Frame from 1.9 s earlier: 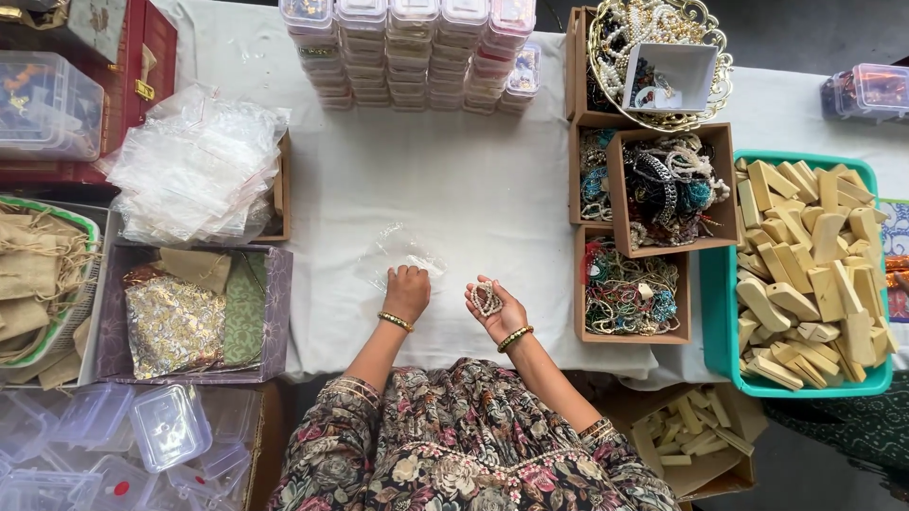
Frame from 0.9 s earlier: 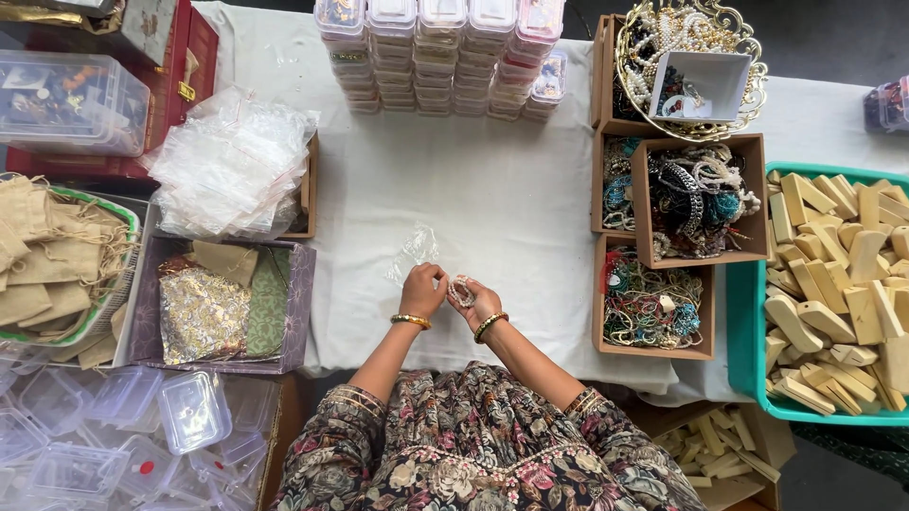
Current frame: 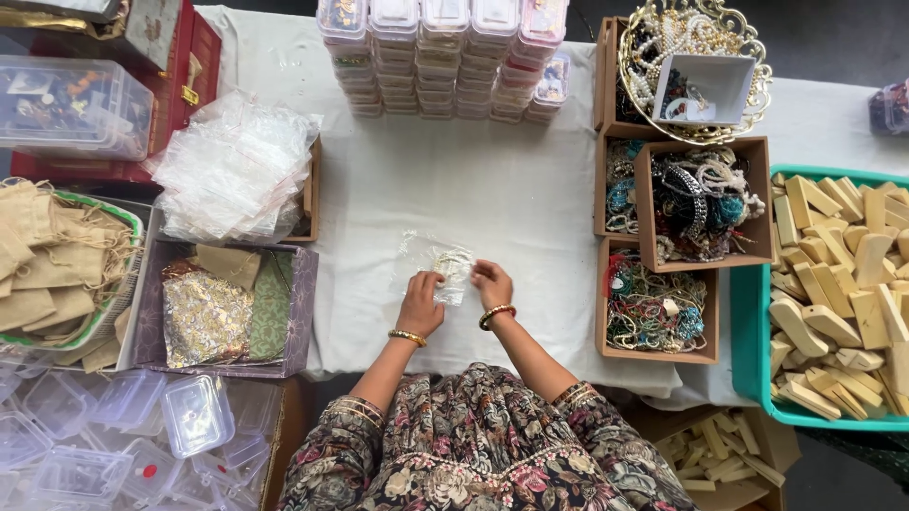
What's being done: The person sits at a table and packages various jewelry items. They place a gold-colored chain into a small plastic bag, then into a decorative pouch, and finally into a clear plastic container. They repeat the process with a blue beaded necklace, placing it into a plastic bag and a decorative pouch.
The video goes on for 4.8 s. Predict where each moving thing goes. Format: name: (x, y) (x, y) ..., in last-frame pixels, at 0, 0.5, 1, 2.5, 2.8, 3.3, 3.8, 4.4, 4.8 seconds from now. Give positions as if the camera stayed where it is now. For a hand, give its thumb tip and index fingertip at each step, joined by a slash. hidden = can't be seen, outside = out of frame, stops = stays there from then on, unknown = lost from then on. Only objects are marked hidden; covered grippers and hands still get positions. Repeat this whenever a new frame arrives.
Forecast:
gold-colored beaded chain: (452, 265) (446, 256) (440, 261) (429, 272) (436, 276) (441, 277) (454, 295) (466, 293) (470, 291)
small clear plastic bag: (433, 267) (430, 259) (432, 266) (445, 283) (446, 276) (455, 277) (463, 285) (469, 276) (471, 287)
left hand: (440, 302)/(441, 280) (432, 305)/(442, 281) (442, 288)/(441, 282) (422, 304)/(424, 299) (425, 281)/(421, 277) (420, 277)/(441, 248) (441, 299)/(466, 278) (457, 289)/(468, 271) (455, 272)/(465, 268)
right hand: (477, 275)/(476, 259) (463, 283)/(467, 244) (459, 295)/(456, 267) (465, 324)/(457, 289) (468, 283)/(470, 281) (481, 281)/(478, 265) (482, 256)/(486, 251) (477, 267)/(474, 259) (490, 276)/(481, 276)

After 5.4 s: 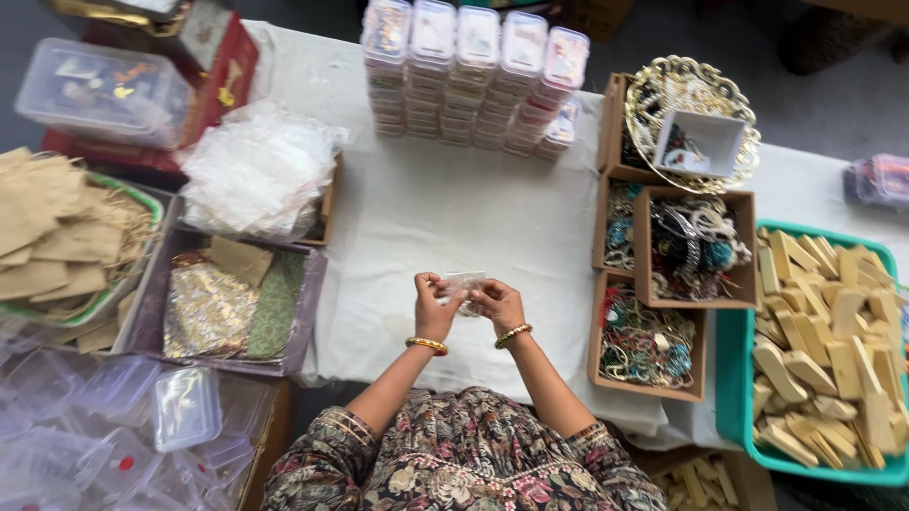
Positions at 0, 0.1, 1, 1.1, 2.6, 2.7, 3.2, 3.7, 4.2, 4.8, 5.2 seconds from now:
gold-colored beaded chain: (467, 298) (464, 301) (434, 306) (432, 306) (535, 309) (547, 316) (553, 319) (518, 310) (493, 315) (521, 315) (529, 322)
small clear plastic bag: (466, 292) (464, 298) (435, 301) (434, 303) (538, 304) (550, 310) (556, 315) (515, 309) (492, 315) (520, 313) (528, 320)
gold patterned fabric pouch: (207, 309) (207, 309) (207, 309) (207, 309) (466, 267) (463, 255) (477, 288) (457, 268) (457, 268) (455, 269) (449, 275)
left hand: (463, 291)/(442, 281) (458, 291)/(454, 289) (430, 293)/(424, 289) (391, 281)/(386, 273) (480, 323)/(483, 292) (478, 310)/(477, 284) (465, 305)/(466, 309) (500, 298)/(494, 299) (487, 311)/(486, 299) (497, 298)/(498, 272) (485, 314)/(471, 302)
right hand: (474, 292)/(474, 285) (473, 295)/(473, 286) (437, 304)/(433, 299) (436, 302)/(433, 299) (538, 301)/(541, 295) (549, 308)/(551, 302) (556, 313)/(558, 307) (516, 318)/(515, 305) (509, 307)/(504, 297) (531, 315)/(530, 305) (538, 323)/(538, 313)

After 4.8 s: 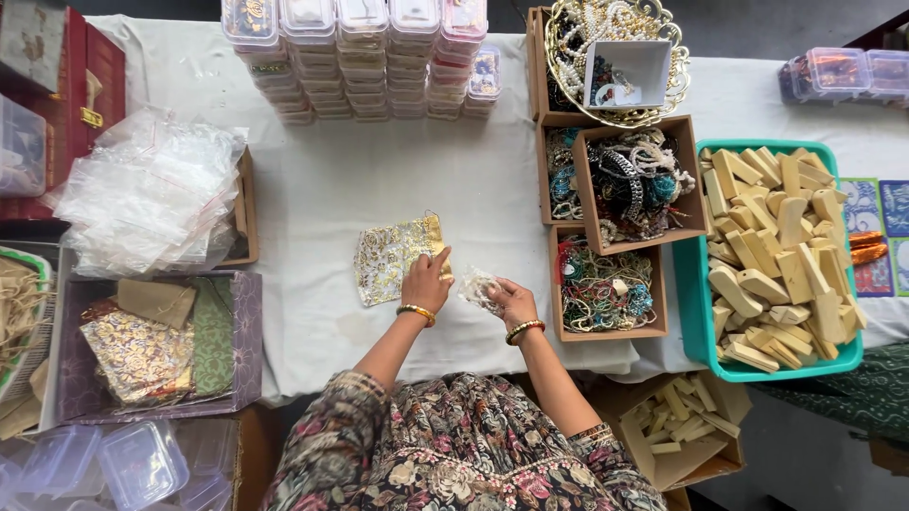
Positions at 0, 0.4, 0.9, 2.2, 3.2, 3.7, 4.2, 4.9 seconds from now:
gold-colored beaded chain: (480, 291) (490, 296) (448, 291) hidden hidden hidden hidden hidden
small clear plastic bag: (479, 290) (489, 294) (448, 291) hidden hidden hidden hidden hidden
gold patterned fabric pouch: (402, 258) (398, 265) (397, 253) (415, 264) (411, 265) (396, 298) (398, 296) (405, 298)
left hand: (451, 280)/(447, 253) (443, 298)/(426, 288) (414, 281)/(420, 272) (411, 320)/(398, 292) (405, 300)/(411, 292) (372, 321)/(373, 312) (375, 319)/(366, 314) (389, 303)/(374, 300)
right hand: (490, 289)/(488, 279) (498, 296)/(498, 285) (459, 290)/(457, 281) (449, 268)/(446, 260) (465, 274)/(453, 271) (437, 306)/(419, 295) (423, 293)/(433, 296) (420, 310)/(419, 307)

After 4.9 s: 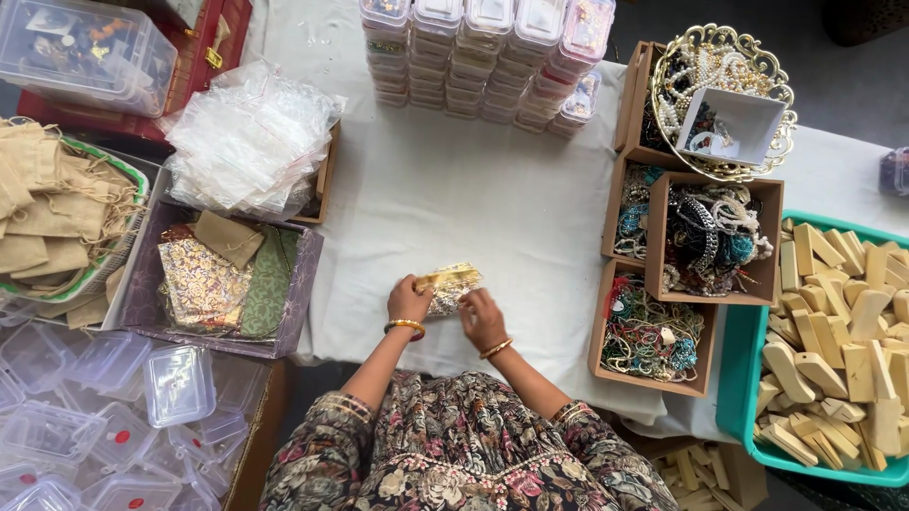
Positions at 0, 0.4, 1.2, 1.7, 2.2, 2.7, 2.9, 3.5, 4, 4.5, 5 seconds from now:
gold patterned fabric pouch: (447, 290) (448, 299) (449, 302) (451, 300) (453, 304) (479, 285) (485, 282) (479, 282) (492, 283) stops
left hand: (430, 290)/(417, 284) (422, 329)/(419, 280) (431, 317)/(435, 306) (437, 301)/(429, 303) (450, 302)/(445, 273) (469, 306)/(477, 294) (467, 292)/(468, 277) (477, 285)/(474, 271) (485, 286)/(492, 271) (481, 272)/(491, 266) (486, 279)/(488, 269)
right hand: (460, 305)/(460, 301) (454, 319)/(446, 314) (467, 317)/(468, 310) (457, 296)/(469, 283) (458, 286)/(466, 282) (486, 286)/(477, 287) (494, 282)/(486, 281) (493, 280)/(499, 269) (504, 275)/(508, 269) (500, 279)/(501, 276) (502, 281)/(506, 265)

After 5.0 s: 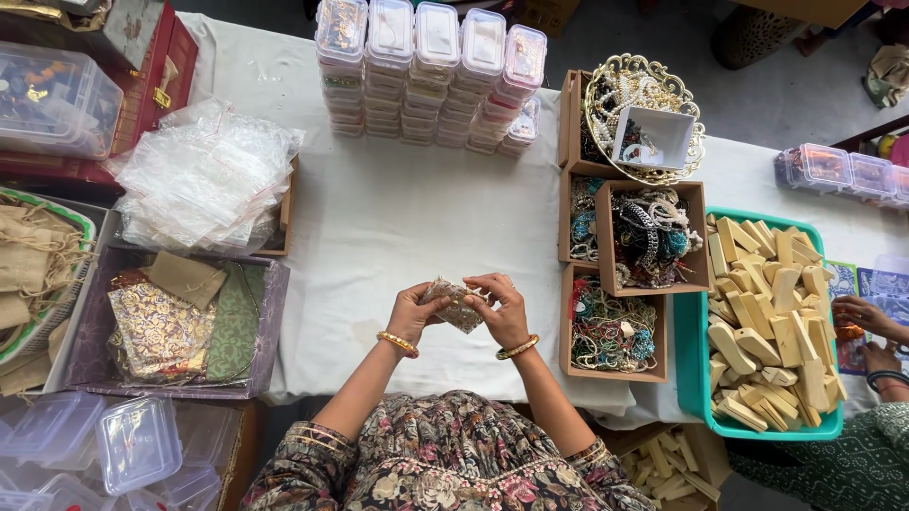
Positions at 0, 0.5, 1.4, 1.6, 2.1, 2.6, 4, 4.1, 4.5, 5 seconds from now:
gold patterned fabric pouch: (454, 304) (458, 311) (456, 307) (454, 304) (460, 310) (487, 322) (450, 305) (450, 306) (448, 301) (461, 314)
left hand: (449, 298)/(450, 289) (448, 306)/(449, 295) (445, 288)/(450, 284) (439, 284)/(445, 281) (455, 294)/(458, 290) (479, 306)/(482, 306) (137, 281)/(148, 285) (121, 310)/(126, 326) (249, 275)/(255, 273) unknown
right hand: (464, 297)/(467, 282) (477, 301)/(472, 297) (475, 289)/(465, 297) (471, 293)/(465, 302) (471, 300)/(464, 287) (478, 324)/(486, 288) (449, 295)/(440, 299) (450, 295)/(443, 301) (447, 289)/(438, 292) (461, 302)/(453, 305)

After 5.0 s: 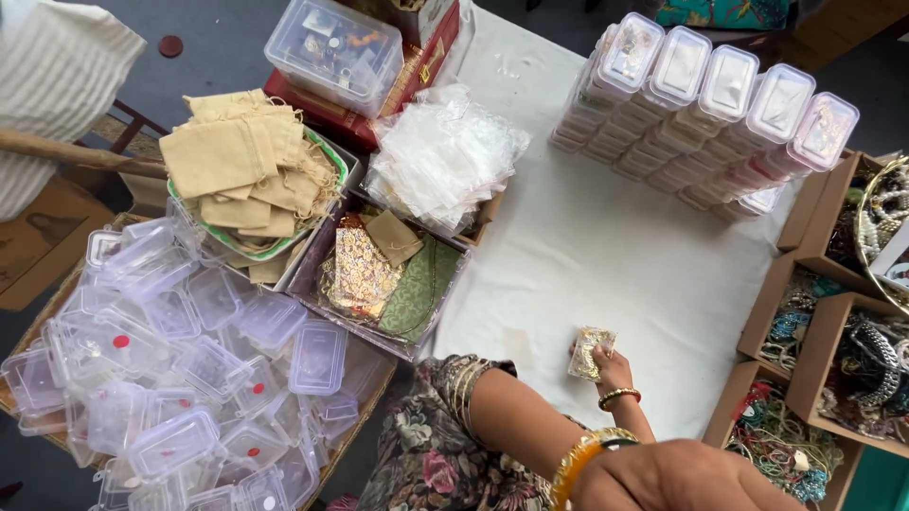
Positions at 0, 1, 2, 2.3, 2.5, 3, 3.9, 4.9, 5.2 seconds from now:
gold patterned fabric pouch: (591, 353) (586, 329) (593, 349) (609, 344) (594, 328) (570, 336) (583, 349) (580, 347) hidden
clear plastic container with red dot: (173, 443) (173, 443) (397, 276) (557, 314) (582, 334) (574, 338) (588, 352) stops
right hand: (596, 341)/(586, 340) (588, 320)/(581, 322) (598, 342)/(592, 342) (611, 342)/(610, 338) (605, 340)/(603, 330) (585, 340)/(584, 332) (600, 353)/(600, 354) (576, 378)/(589, 364) (576, 371)/(593, 348)

